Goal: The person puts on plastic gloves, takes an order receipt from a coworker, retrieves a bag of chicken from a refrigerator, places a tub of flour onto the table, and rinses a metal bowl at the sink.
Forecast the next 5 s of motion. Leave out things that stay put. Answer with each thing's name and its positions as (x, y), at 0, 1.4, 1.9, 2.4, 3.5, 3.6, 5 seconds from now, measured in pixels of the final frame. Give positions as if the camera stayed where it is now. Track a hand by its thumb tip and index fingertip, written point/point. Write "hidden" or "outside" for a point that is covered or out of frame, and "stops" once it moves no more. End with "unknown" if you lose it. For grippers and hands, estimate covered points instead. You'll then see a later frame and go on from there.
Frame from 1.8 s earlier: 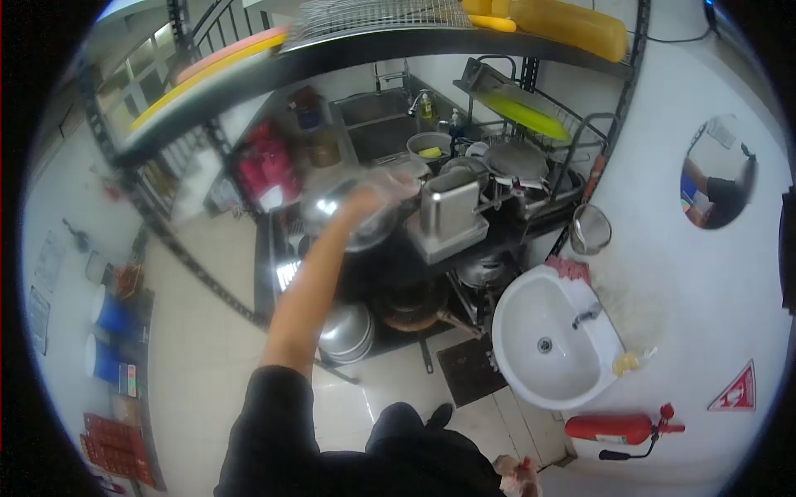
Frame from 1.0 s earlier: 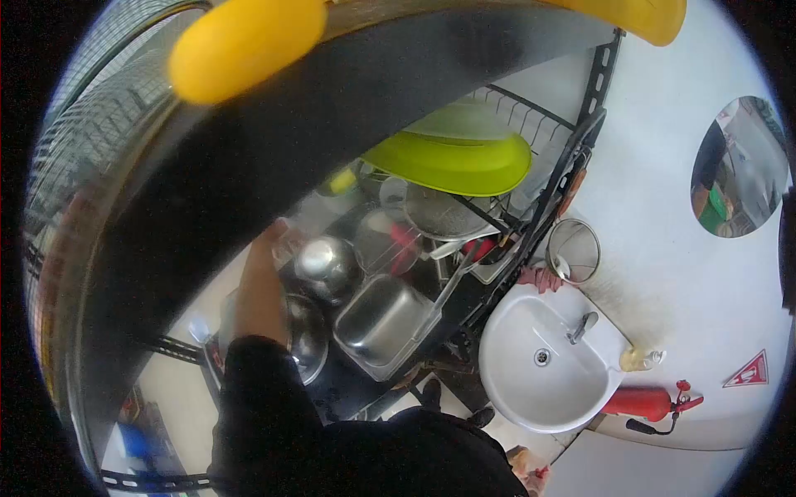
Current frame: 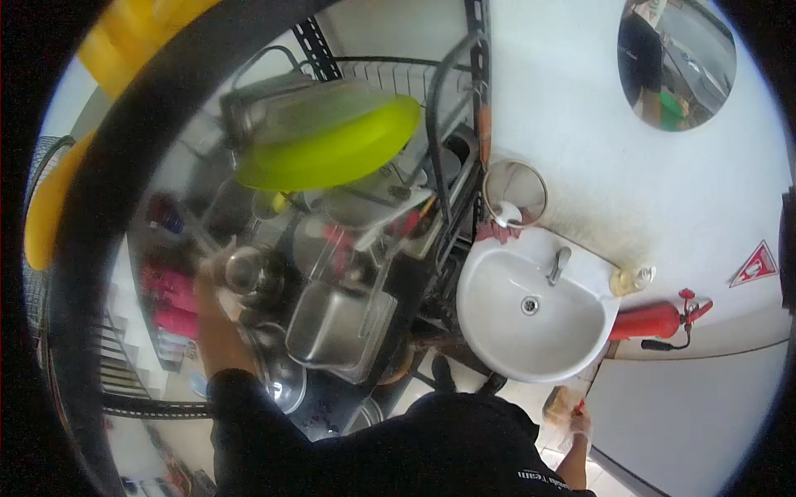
small metal bowl: (252, 276) (524, 326) (574, 297) stops
plastic bag of chicken: (563, 405) (563, 445) (557, 456) (525, 471) outside outside (566, 473)
chrome faucet handle: (562, 258) (562, 258) (562, 258) (562, 258) hidden hidden (613, 263)
left hand: (232, 274)/(225, 273) (545, 331)/(535, 327) (562, 241)/(563, 256) (511, 297)/(509, 291) (649, 477)/(648, 472) (650, 479)/(649, 473) (607, 253)/(597, 262)
right hand: (578, 403)/(579, 397) (567, 445)/(565, 444) (567, 464)/(567, 460) (531, 478)/(528, 477) outside outside (577, 479)/(569, 484)

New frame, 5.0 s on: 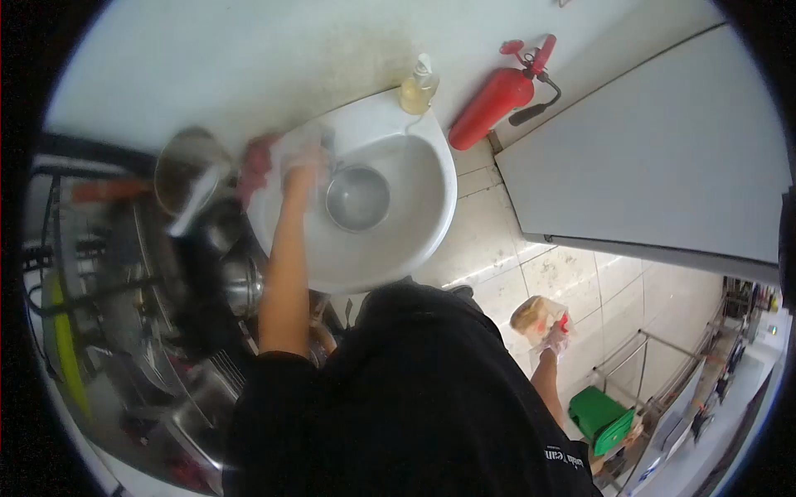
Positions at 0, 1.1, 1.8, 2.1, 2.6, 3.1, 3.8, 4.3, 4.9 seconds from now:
small metal bowl: (357, 198) (357, 198) (357, 198) (357, 198) (357, 198) (357, 198) (353, 187) (336, 196) (529, 243)
plastic bag of chicken: (539, 319) (511, 357) (508, 351) (522, 354) (524, 341) (520, 330) (518, 337) (523, 372) (551, 390)
chrome faucet handle: (321, 139) (348, 107) (322, 114) (322, 114) (291, 123) (305, 120) (316, 124) stops
left hand: (313, 132)/(317, 149) (391, 99)/(388, 94) (360, 86)/(352, 82) (281, 147)/(273, 149) (290, 126)/(291, 108) (304, 121)/(302, 108) (330, 196)/(329, 193) (324, 218)/(321, 209) (491, 268)/(486, 254)
right hand: (555, 318)/(553, 325) (528, 357)/(524, 360) (522, 348)/(522, 352) (510, 365)/(515, 359) (533, 346)/(541, 340) (533, 332)/(539, 331) (535, 342)/(537, 344) (535, 374)/(537, 371) (560, 390)/(561, 388)

